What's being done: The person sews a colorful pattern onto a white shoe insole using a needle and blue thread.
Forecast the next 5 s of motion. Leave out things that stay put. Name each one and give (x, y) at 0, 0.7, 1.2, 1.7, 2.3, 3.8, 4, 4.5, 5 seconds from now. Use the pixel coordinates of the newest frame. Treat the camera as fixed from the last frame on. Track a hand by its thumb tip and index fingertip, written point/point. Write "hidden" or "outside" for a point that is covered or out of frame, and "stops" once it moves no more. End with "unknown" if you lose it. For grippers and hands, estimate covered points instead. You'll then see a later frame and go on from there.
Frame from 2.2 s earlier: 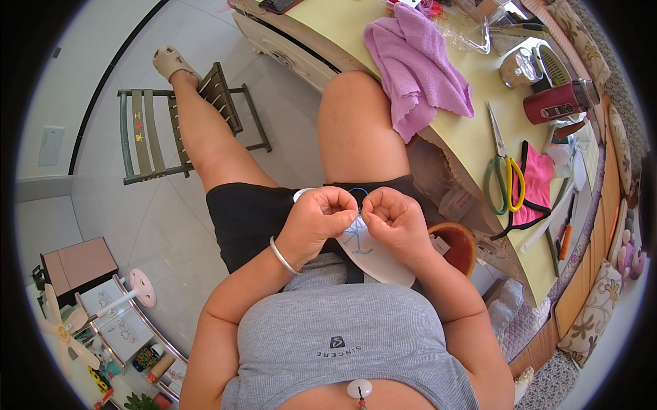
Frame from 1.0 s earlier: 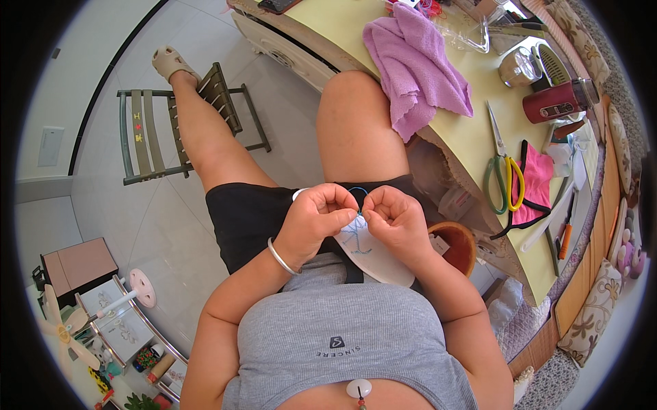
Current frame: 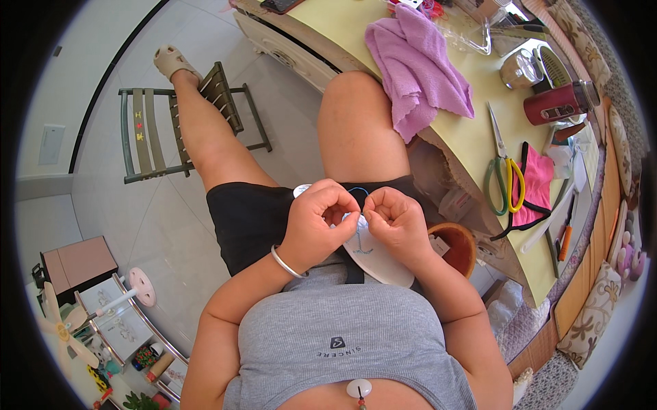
white insole with colorful embroidery: (359, 241) (359, 241) (354, 240) (364, 201) (176, 141) (245, 159) (250, 159) (257, 154) (264, 167)
needle with blue thread: (361, 211) (354, 208) (381, 196) (399, 168) (603, 189) (282, 180) (283, 181) (298, 176) (355, 135)
left hand: (349, 216)/(350, 208) (350, 202)/(351, 198) (332, 244)/(347, 224) (333, 209)/(339, 199) (184, 145)/(175, 142) (268, 190)/(262, 164) (273, 190)/(266, 168) (274, 183)/(265, 175) (275, 192)/(270, 159)
right hand: (366, 213)/(370, 214) (356, 215)/(354, 215) (388, 187)/(387, 190) (413, 169)/(406, 162) (605, 192)/(603, 180) (302, 188)/(299, 183) (303, 189)/(300, 184) (312, 186)/(316, 183) (317, 169)/(309, 159)

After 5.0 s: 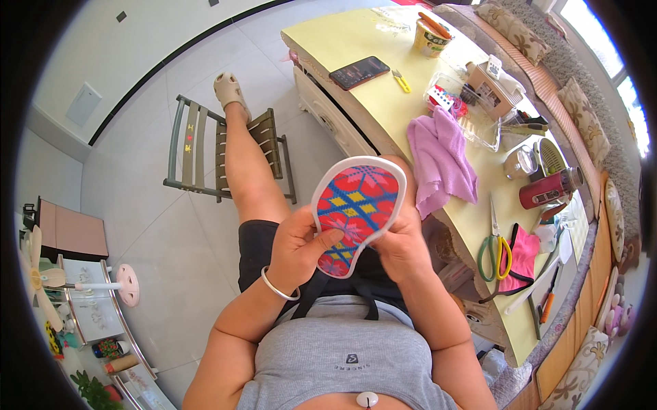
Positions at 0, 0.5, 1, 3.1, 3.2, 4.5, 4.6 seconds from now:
white insole with colorful embroidery: (350, 213) (326, 195) (220, 179) (327, 194) (321, 187) (315, 194) (315, 194)
needle with blue thread: (393, 206) (424, 190) (556, 199) (338, 217) (344, 220) (334, 211) (335, 211)
left hand: (338, 234)/(339, 210) (314, 217)/(318, 195) (213, 176)/(232, 174) (328, 216)/(322, 205) (315, 207)/(309, 201) (319, 217)/(313, 204) (319, 217)/(313, 204)
right hand: (367, 225)/(362, 217) (450, 181)/(446, 171) (559, 206)/(560, 198) (359, 225)/(358, 219) (376, 241)/(379, 231) (344, 222)/(345, 214) (344, 222)/(345, 214)

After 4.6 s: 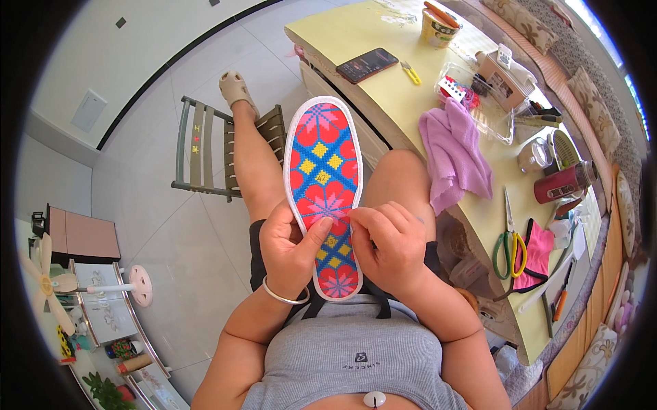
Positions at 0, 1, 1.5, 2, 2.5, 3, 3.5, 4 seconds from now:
white insole with colorful embroidery: (325, 195) (329, 198) (340, 200) (341, 215) (280, 176) (277, 190) (301, 202) (302, 203)
needle with blue thread: (346, 212) (347, 215) (345, 217) (419, 202) (469, 191) (437, 210) (316, 216) (315, 217)
left hand: (330, 219)/(323, 204) (334, 221)/(328, 206) (339, 225)/(330, 219) (328, 228)/(325, 202) (269, 198)/(270, 171) (268, 184)/(307, 171) (297, 202)/(343, 194) (298, 204)/(343, 193)
right hand: (356, 223)/(357, 215) (359, 226)/(360, 220) (354, 225)/(357, 219) (374, 213)/(372, 201) (497, 180)/(494, 177) (447, 190)/(444, 185) (328, 221)/(328, 216) (328, 221)/(329, 217)

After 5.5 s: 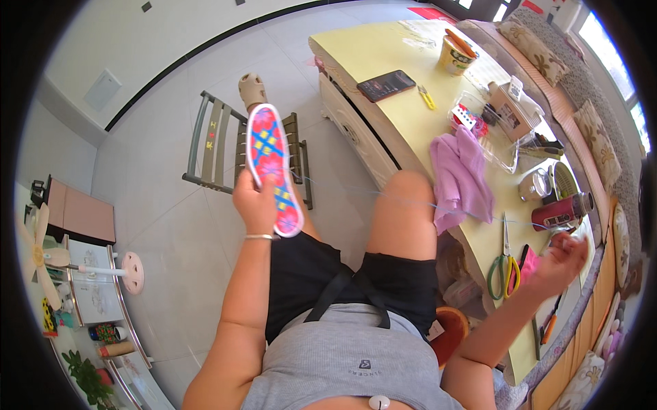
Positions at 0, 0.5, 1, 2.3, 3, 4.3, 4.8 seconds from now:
white insole with colorful embroidery: (272, 169) (343, 202) (345, 205) (352, 205) (185, 184) (323, 214) (360, 216)
needle with blue thread: (560, 234) (358, 220) (361, 220) (389, 224) (540, 234) (342, 228) (353, 226)
left hand: (269, 176)/(264, 175) (342, 218)/(338, 208) (345, 222)/(339, 211) (344, 223)/(341, 209) (187, 168)/(190, 162) (325, 212)/(339, 232) (349, 229)/(352, 215)
right hand: (581, 243)/(583, 235) (367, 230)/(368, 223) (373, 230)/(373, 225) (394, 221)/(399, 216) (556, 236)/(558, 232) (353, 236)/(355, 233) (369, 231)/(368, 229)

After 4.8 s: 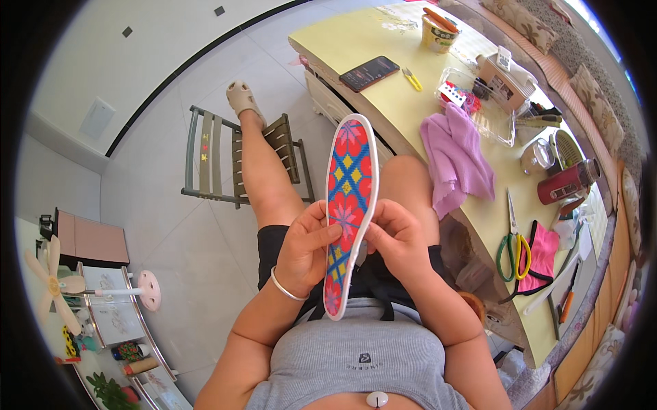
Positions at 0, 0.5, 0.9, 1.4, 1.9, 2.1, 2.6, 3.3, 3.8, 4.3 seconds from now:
white insole with colorful embroidery: (348, 210) (350, 204) (229, 174) (324, 192) (328, 197) (329, 198) (341, 202) (357, 207) (360, 217) (422, 292)
needle with blue thread: (339, 221) (351, 218) (588, 220) (349, 208) (345, 211) (344, 212) (342, 218) hidden hidden (510, 200)
left hand: (338, 224)/(340, 210) (350, 224)/(342, 211) (229, 178)/(224, 181) (322, 210)/(314, 199) (327, 215)/(321, 206) (327, 217)/(321, 207) (339, 227)/(329, 227) (340, 227)/(338, 215) (343, 235)/(344, 216) (306, 190)/(309, 189)
right hand: (360, 224)/(359, 222) (362, 231)/(358, 224) (600, 225)/(597, 221) (365, 213)/(365, 208) unknown

